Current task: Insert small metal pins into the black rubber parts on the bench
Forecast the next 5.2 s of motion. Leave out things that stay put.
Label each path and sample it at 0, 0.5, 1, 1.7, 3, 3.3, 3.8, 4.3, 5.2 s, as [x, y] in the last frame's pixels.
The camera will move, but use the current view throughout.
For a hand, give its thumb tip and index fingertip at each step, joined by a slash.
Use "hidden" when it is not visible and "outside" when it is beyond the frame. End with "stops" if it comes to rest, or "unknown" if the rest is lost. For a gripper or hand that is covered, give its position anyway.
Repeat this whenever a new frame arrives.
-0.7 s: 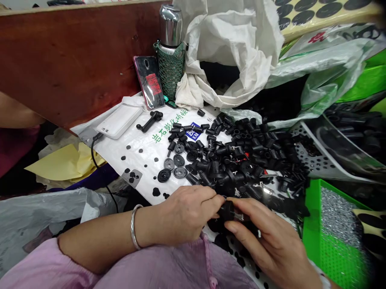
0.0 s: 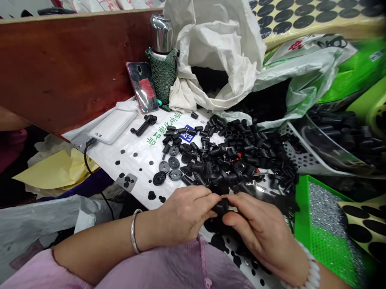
black wheel with pin and socket: [221, 207] [223, 208] [230, 198] [235, 164] hidden hidden hidden hidden hidden
black round disc: [159, 178] [159, 178] [159, 178] hidden [159, 178] [165, 178] [193, 197] [200, 205] [197, 204]
small metal pin: hidden hidden hidden hidden [261, 196] [234, 206] [207, 204] [205, 207] [228, 197]
left hand: [216, 210]/[224, 202] [216, 212]/[224, 202] [217, 200]/[232, 192] [224, 173]/[234, 160] [161, 184]/[161, 170] [166, 183]/[171, 172] [188, 191]/[200, 193] [192, 199]/[204, 195] [192, 200]/[205, 192]
right hand: [229, 218]/[224, 196] [225, 235]/[226, 191] [231, 210]/[229, 195] [300, 209]/[291, 212] [265, 206]/[261, 197] [250, 215]/[244, 204] [224, 212]/[215, 207] [221, 212]/[208, 204] [228, 208]/[218, 187]

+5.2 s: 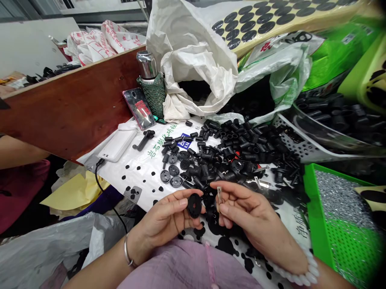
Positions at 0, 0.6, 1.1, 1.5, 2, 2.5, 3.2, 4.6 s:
black round disc: [194, 206] [193, 207] [195, 207] [199, 209] [200, 207] [201, 211] [205, 218] [198, 220]
small metal pin: [220, 195] [206, 208] [205, 209] [206, 212] [207, 208] [208, 210] hidden [200, 222]
left hand: [189, 202]/[200, 193] [188, 209]/[196, 192] [195, 217]/[198, 195] [197, 221]/[202, 197] [195, 217]/[202, 198] [196, 221]/[202, 198] [193, 215]/[204, 212] [189, 213]/[205, 209]
right hand: [219, 204]/[211, 187] [221, 213]/[206, 203] [221, 222]/[210, 216] [212, 218]/[204, 215] [212, 211]/[210, 213] [215, 213]/[212, 215] [208, 228]/[203, 204] [202, 247]/[203, 197]

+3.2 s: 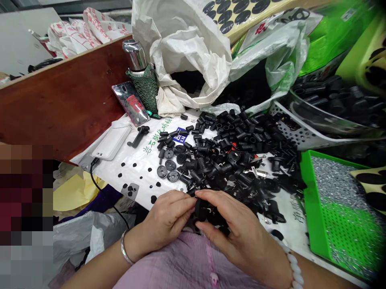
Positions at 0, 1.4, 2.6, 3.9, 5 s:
black round disc: [201, 210] [194, 213] [196, 213] [217, 198] [209, 188]
small metal pin: hidden [197, 215] [203, 214] [225, 197] [216, 186]
left hand: [189, 209]/[201, 204] [186, 207]/[201, 202] [186, 211]/[199, 198] [154, 168]/[153, 156] [175, 167]/[176, 158]
right hand: [204, 221]/[198, 196] [198, 239]/[198, 190] [210, 217]/[203, 210] [228, 206]/[225, 196] [222, 192]/[218, 187]

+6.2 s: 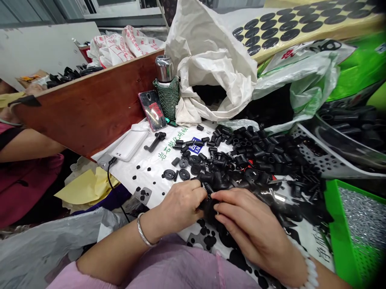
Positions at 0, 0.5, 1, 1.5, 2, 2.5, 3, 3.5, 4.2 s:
black round disc: [210, 209] [215, 205] [223, 217] [228, 224] [224, 229] [225, 227] [228, 225] [233, 219] hidden
black cylindrical socket: [201, 205] [206, 204] [210, 213] [214, 220] [213, 225] [214, 224] [216, 221] [221, 219] hidden
left hand: [204, 200]/[201, 205] [222, 219]/[206, 205] [213, 220]/[217, 215] [221, 230]/[222, 233] [218, 235]/[219, 237] [220, 232]/[220, 235] [220, 231]/[224, 233] [227, 226]/[228, 230] [192, 188]/[192, 182]
right hand: [224, 216]/[215, 212] [225, 206]/[219, 204] [240, 220]/[229, 214] [249, 229]/[234, 223] [246, 236]/[227, 230] [244, 246]/[228, 216] [236, 247]/[227, 211] [238, 231]/[231, 207] [350, 228]/[343, 225]

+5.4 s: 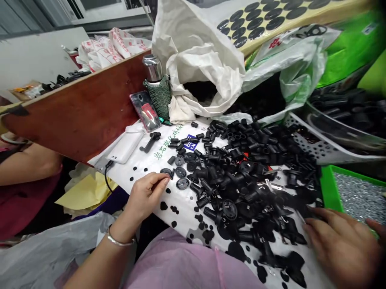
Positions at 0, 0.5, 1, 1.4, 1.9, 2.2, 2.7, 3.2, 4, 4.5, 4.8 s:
black round disc: [183, 184] [183, 184] [190, 189] [209, 204] [216, 207] [219, 211] [222, 219] [220, 214] [223, 218] [221, 219] [228, 210]
small metal pin: hidden hidden hidden [222, 209] [226, 211] [227, 213] [226, 214] [226, 214] [226, 217] [226, 218] [236, 209]
left hand: [168, 180]/[170, 179] [183, 190]/[183, 179] [190, 196]/[192, 181] [209, 216]/[218, 194] [214, 218]/[223, 198] [223, 226]/[227, 201] [223, 237]/[226, 215] [213, 214]/[231, 207] [212, 213]/[221, 220] [211, 214]/[225, 216] [194, 195]/[199, 185]

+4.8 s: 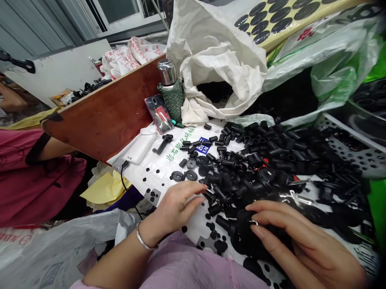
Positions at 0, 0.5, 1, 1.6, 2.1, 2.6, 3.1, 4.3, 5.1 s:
black round disc: [244, 222] [266, 216] [270, 218] [277, 213] [264, 225] [255, 224] [243, 225] [244, 226] [237, 225]
small metal pin: [253, 222] [274, 214] [279, 216] [289, 213] [273, 232] [264, 225] hidden hidden hidden
black cylindrical socket: hidden hidden [189, 145] [208, 166] [230, 203] [233, 211] [230, 218] [234, 219] [228, 220]
left hand: [205, 202]/[211, 191] [181, 167]/[180, 160] [192, 150]/[190, 147] [209, 155]/[211, 163] [230, 190]/[232, 198] [235, 201]/[234, 205] [231, 208]/[227, 211] [235, 213]/[228, 214] [230, 207]/[224, 212]
right hand: [256, 232]/[252, 221] [280, 222]/[279, 217] [282, 224]/[285, 217] [295, 222]/[294, 216] [285, 237]/[278, 232] [272, 234]/[261, 225] [265, 240]/[248, 232] [245, 237]/[239, 205] [237, 240]/[233, 205]

